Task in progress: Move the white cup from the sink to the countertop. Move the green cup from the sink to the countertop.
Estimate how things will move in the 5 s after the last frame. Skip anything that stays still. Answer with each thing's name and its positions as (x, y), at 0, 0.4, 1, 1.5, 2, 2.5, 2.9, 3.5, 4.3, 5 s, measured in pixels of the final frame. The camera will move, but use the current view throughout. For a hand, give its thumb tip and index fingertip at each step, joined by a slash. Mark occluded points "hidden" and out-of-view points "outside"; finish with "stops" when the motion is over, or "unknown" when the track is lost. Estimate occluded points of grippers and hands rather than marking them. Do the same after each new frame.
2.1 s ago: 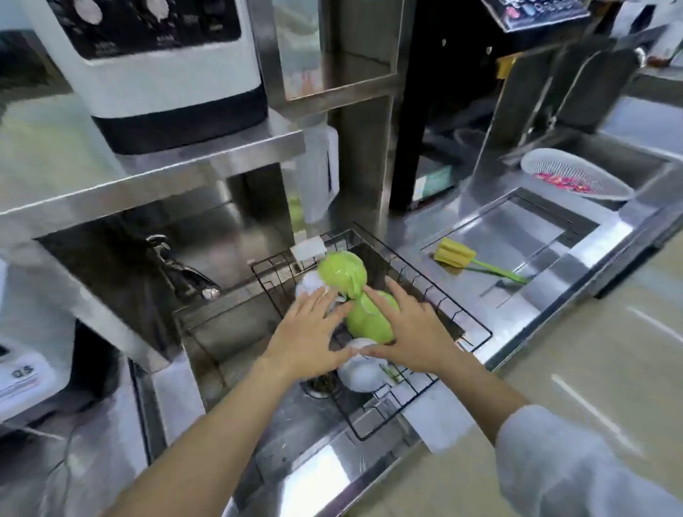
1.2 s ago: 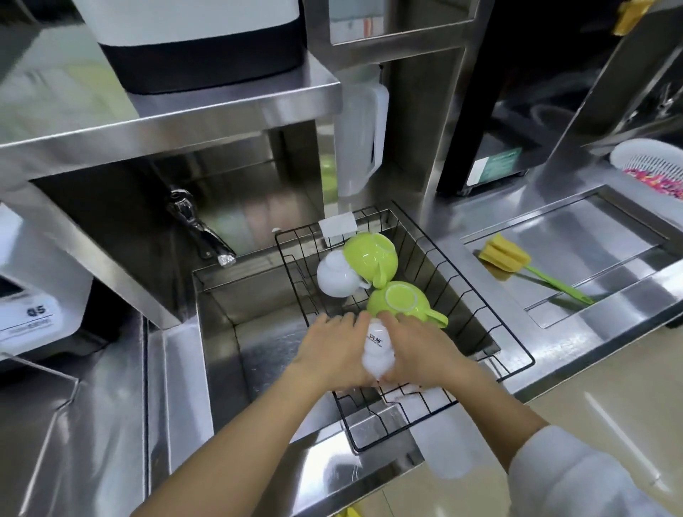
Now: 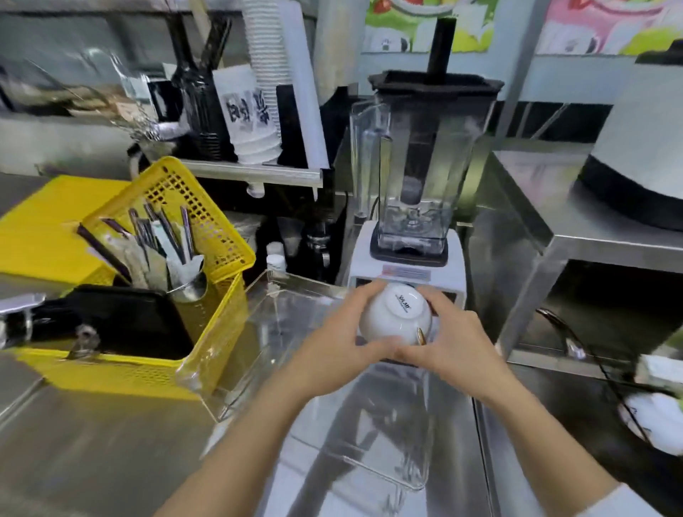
white cup with gold handle: (397, 317) (392, 333) stops
green cup: outside outside outside outside outside outside outside outside (289, 303) (247, 353)
left hand: (410, 343)/(399, 285) (406, 354)/(388, 294) (524, 346)/(503, 272) outside outside outside outside outside (294, 346)/(261, 267) (251, 397)/(230, 311)
right hand: (380, 351)/(390, 298) (389, 362)/(392, 317) (489, 347)/(522, 275) outside outside outside outside outside (259, 356)/(294, 249) (222, 385)/(259, 304)

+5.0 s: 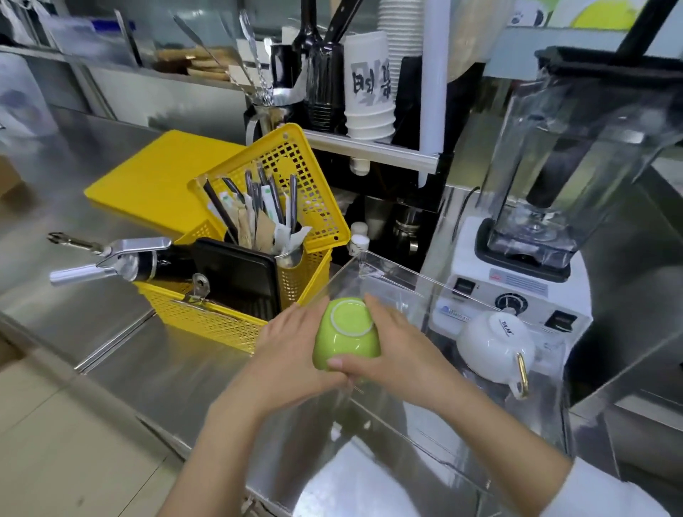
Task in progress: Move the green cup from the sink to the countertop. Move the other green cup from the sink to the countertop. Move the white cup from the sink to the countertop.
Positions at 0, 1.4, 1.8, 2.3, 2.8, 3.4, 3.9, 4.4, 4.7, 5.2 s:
green cup: hidden outside outside outside outside (552, 392) (473, 402) (470, 404) (462, 404) (462, 404)
left hand: (355, 380)/(333, 288) outside outside outside outside (606, 479)/(547, 344) (497, 464)/(464, 369) (506, 473)/(441, 338) (545, 447)/(481, 331) outside
right hand: (326, 360)/(361, 287) outside outside outside outside (547, 427)/(605, 354) (467, 420)/(512, 365) (488, 446)/(505, 360) (558, 424)/(592, 367) outside

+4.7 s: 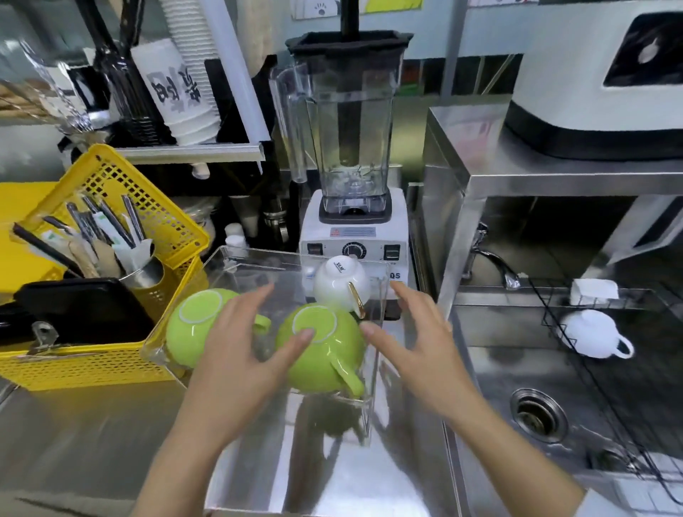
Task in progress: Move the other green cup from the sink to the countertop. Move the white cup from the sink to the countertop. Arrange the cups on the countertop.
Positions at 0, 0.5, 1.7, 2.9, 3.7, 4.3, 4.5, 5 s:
plain white cup: (590, 333) (590, 333) (623, 313) (246, 250) (232, 265) (231, 271) (235, 273) (228, 270)
left hand: (315, 339)/(283, 275) (617, 283)/(576, 245) (636, 336)/(618, 290) (235, 279)/(251, 228) (216, 291)/(238, 250) (228, 295)/(244, 246) (219, 289)/(248, 235) (316, 248)/(329, 225)
right hand: (357, 324)/(383, 276) (561, 297)/(579, 270) (624, 332)/(625, 277) (237, 275)/(256, 223) (240, 279)/(241, 247) (232, 282)/(239, 248) (257, 259)/(266, 238) (336, 295)/(341, 253)

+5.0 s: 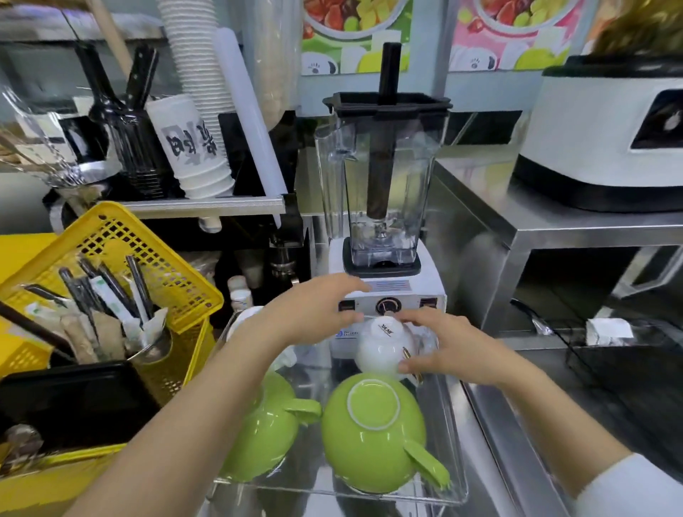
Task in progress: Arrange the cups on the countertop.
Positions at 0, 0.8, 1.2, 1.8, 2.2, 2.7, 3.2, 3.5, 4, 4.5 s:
green cup: (261, 426) (261, 426) (261, 426) (261, 426) (261, 426) (261, 426) (251, 419) stops
plain white cup: (250, 326) (250, 326) (250, 326) (250, 326) (250, 326) (250, 326) (250, 326) (250, 326) (263, 339) (267, 338)
left hand: (366, 311)/(374, 283) (381, 343)/(383, 317) (394, 369)/(387, 331) (394, 468)/(406, 376) (396, 472)/(391, 369) (281, 368)/(274, 329) (263, 445)/(229, 368) (257, 444)/(230, 370) (255, 313)/(256, 295) (253, 332)/(261, 314)
right hand: (392, 363)/(386, 312) (409, 339)/(382, 309) (416, 360)/(414, 313) unknown

